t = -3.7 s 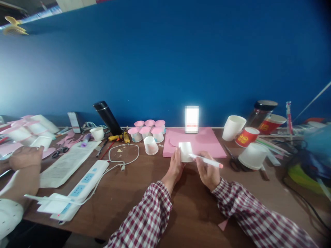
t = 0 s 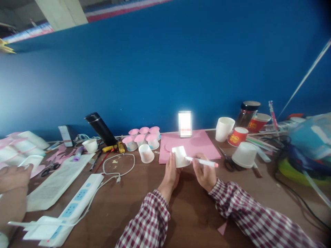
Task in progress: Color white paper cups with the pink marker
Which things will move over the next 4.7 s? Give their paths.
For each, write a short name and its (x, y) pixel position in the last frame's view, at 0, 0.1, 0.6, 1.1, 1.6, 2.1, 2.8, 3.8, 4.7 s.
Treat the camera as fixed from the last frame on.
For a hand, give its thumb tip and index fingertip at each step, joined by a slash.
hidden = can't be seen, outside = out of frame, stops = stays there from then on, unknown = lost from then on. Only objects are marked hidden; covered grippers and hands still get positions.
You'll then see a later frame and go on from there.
white marker with pink end: (202, 162) (202, 161) (203, 160) (203, 160) (202, 166) (200, 168) (197, 167) (202, 163) (198, 164)
left hand: (174, 151)/(183, 154) (174, 151)/(184, 153) (172, 151)/(183, 152) (171, 151)/(182, 153) (171, 151)/(181, 152) (173, 151)/(177, 150) (176, 153)/(177, 153) stops
right hand: (194, 159)/(191, 160) (194, 158)/(192, 160) (195, 158)/(192, 160) (196, 158)/(194, 164) (195, 162)/(192, 159) (191, 165)/(189, 163) (189, 166)/(186, 166) (194, 162)/(192, 164) (190, 164)/(188, 170)

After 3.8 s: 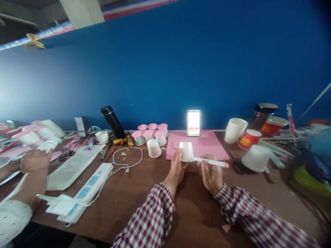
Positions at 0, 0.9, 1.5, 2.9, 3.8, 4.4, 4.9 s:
right hand: (204, 160)/(200, 162) (199, 162)/(197, 167) (198, 162)/(196, 166) (202, 158)/(200, 161) (200, 162)/(196, 160) (199, 162)/(193, 158) (199, 161)/(193, 159)

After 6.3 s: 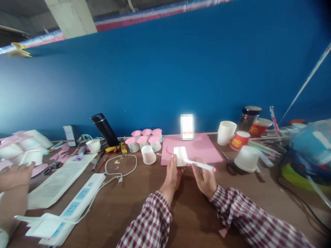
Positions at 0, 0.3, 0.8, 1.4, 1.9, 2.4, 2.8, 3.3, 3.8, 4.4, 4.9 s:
right hand: (193, 164)/(188, 161) (193, 163)/(188, 162) (193, 165)/(190, 168) (194, 164)/(190, 167) (193, 164)/(190, 168) (194, 164)/(190, 168) (194, 163)/(190, 164) (193, 163)/(188, 162) (195, 162)/(189, 160) stops

